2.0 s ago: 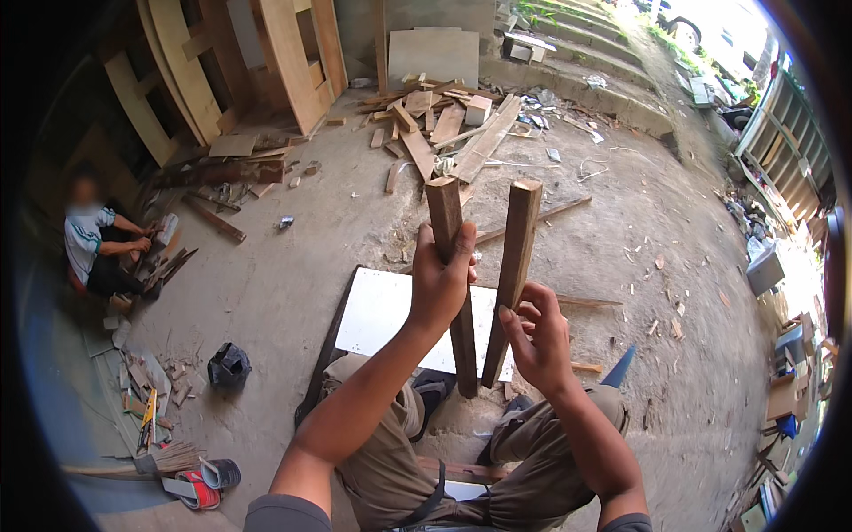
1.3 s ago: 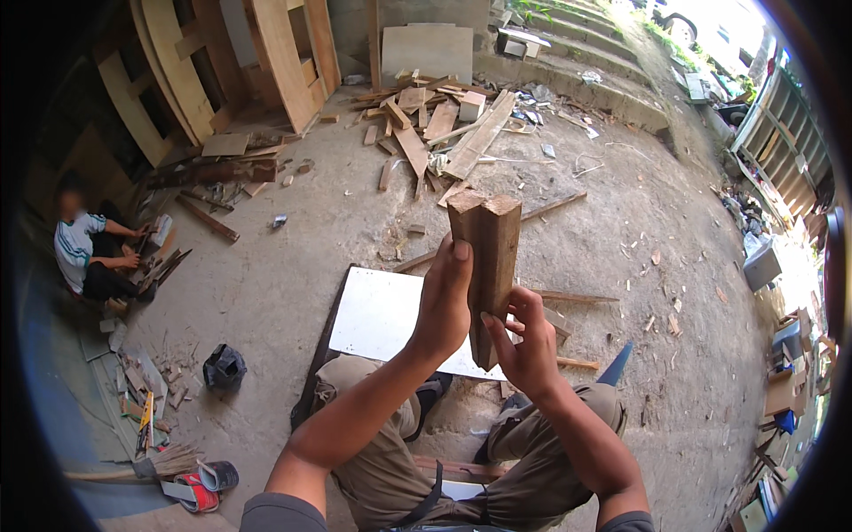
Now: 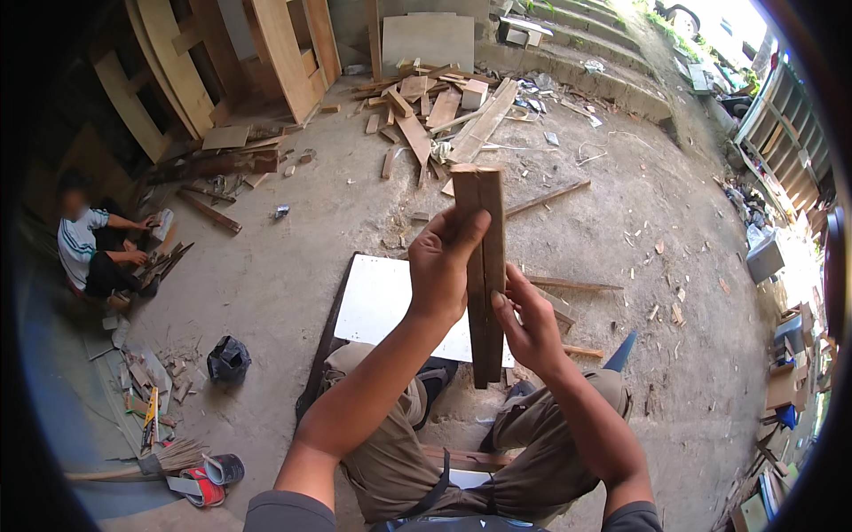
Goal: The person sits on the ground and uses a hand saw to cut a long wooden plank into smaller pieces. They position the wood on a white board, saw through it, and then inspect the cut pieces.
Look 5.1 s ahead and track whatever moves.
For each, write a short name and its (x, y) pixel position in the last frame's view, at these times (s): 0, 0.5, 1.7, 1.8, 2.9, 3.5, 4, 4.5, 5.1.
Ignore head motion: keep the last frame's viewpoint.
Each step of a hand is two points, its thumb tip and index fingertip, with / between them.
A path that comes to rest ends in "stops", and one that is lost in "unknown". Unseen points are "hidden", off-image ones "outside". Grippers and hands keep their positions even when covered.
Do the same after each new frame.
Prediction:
shorter dark wooden stick: (493, 277) (488, 281) (473, 301) (478, 299) (517, 343) (469, 327) (461, 321) stops
longer dark wooden stick: (474, 279) (473, 288) (470, 312) (475, 310) (520, 349) (474, 333) (465, 327) stops
hand saw with orange handle: (618, 358) (618, 358) (618, 358) (618, 358) (608, 378) (598, 379) (603, 356) (587, 334) (545, 344)
left hand: (480, 219)/(478, 208) (457, 201)/(464, 205) (395, 235)/(395, 233) (407, 239)/(408, 234) (536, 361)/(540, 339) (504, 344)/(489, 324) (501, 341)/(490, 314) (507, 336)/(504, 316) (498, 329)/(493, 316)
right hand: (494, 300)/(504, 259) (469, 309)/(494, 256) (526, 349)/(536, 317) (544, 350)/(554, 321) (585, 392)/(601, 388) (572, 402)/(575, 403) (584, 362)/(588, 362) (581, 348)/(581, 352) (541, 387)/(538, 390)

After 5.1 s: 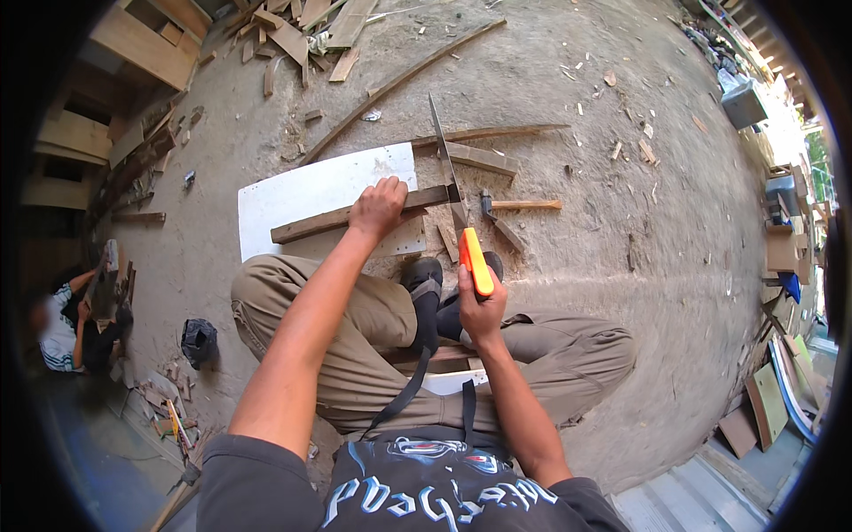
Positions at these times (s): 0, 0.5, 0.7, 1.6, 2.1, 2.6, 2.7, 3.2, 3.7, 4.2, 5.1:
shorter dark wooden stick: (362, 213) (364, 222) (365, 220) (363, 222) (364, 222) (364, 222) (367, 219) (365, 220) (363, 222) (361, 225) (362, 234)
longer dark wooden stick: (370, 217) (371, 226) (372, 223) (369, 224) (370, 225) (370, 225) (373, 222) (372, 223) (370, 225) (369, 229) (369, 237)
hand saw with orange handle: (461, 213) (465, 256) (465, 231) (467, 241) (471, 251) (470, 247) (458, 200) (473, 290) (499, 247) (470, 268) (456, 258)
left hand: (410, 207)/(398, 195) (397, 207)/(398, 206) (398, 205)/(399, 204) (399, 205)/(398, 204) (406, 212)/(398, 205) (401, 209)/(399, 203) (411, 212)/(401, 203) (410, 210)/(399, 200) (411, 219)/(392, 204) (421, 234)/(392, 206) (431, 221)/(418, 206)
right hand: (463, 269)/(463, 273) (470, 321)/(474, 325) (468, 299)/(473, 307) (473, 310)/(477, 313) (478, 317)/(483, 320) (478, 312)/(481, 315) (466, 276)/(470, 284) (485, 365)/(488, 367) (490, 329)/(496, 331) (470, 337)/(472, 339) (467, 324)/(469, 334)

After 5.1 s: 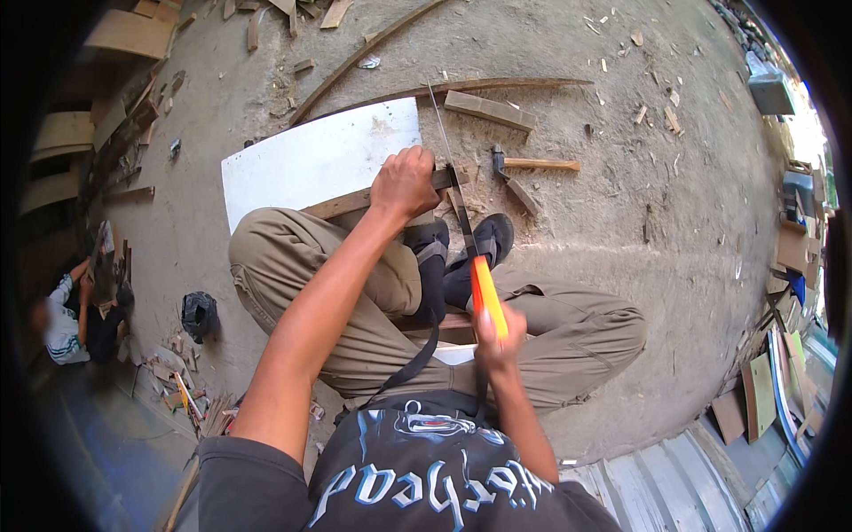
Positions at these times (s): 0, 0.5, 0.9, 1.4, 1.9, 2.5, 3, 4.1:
hand saw with orange handle: (466, 233) (463, 267) (466, 227) (463, 180) (463, 184) (459, 197) (464, 210) (472, 253)
left hand: (438, 185)/(423, 168) (438, 175)/(422, 162) (426, 171)/(424, 162) (442, 179)/(424, 164) stops
right hand: (476, 309)/(478, 317) (470, 361)/(476, 364) (470, 298)/(477, 311) (466, 259)/(470, 273) (465, 265)/(472, 278) (461, 268)/(467, 279) (468, 279)/(473, 289) (476, 329)/(480, 336)

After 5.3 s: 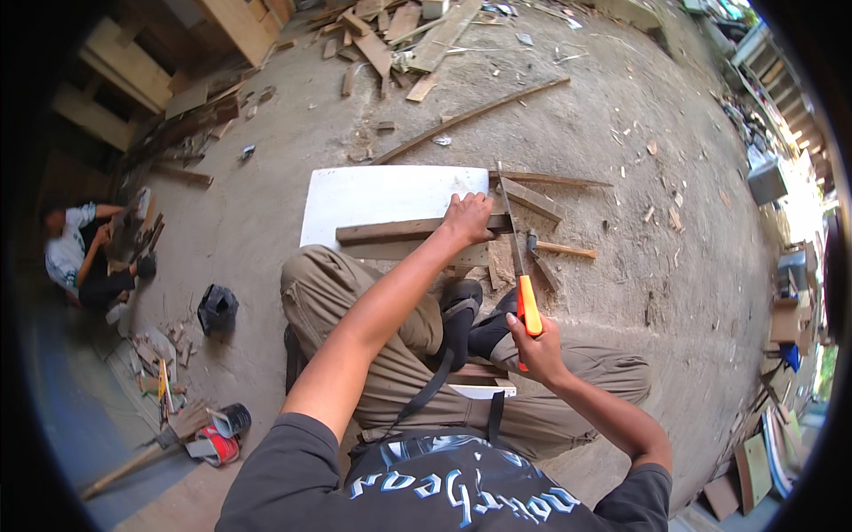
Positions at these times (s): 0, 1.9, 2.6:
shorter dark wooden stick: (419, 229) (407, 198) (366, 198)
longer dark wooden stick: (425, 235) (528, 263) (543, 266)
hand saw with orange handle: (516, 257) (634, 265) (637, 287)
left hand: (490, 239)/(483, 212) (462, 202)/(443, 184) (404, 207)/(403, 178)
right hand: (510, 321)/(517, 334) (628, 262)/(624, 259) (644, 281)/(635, 280)

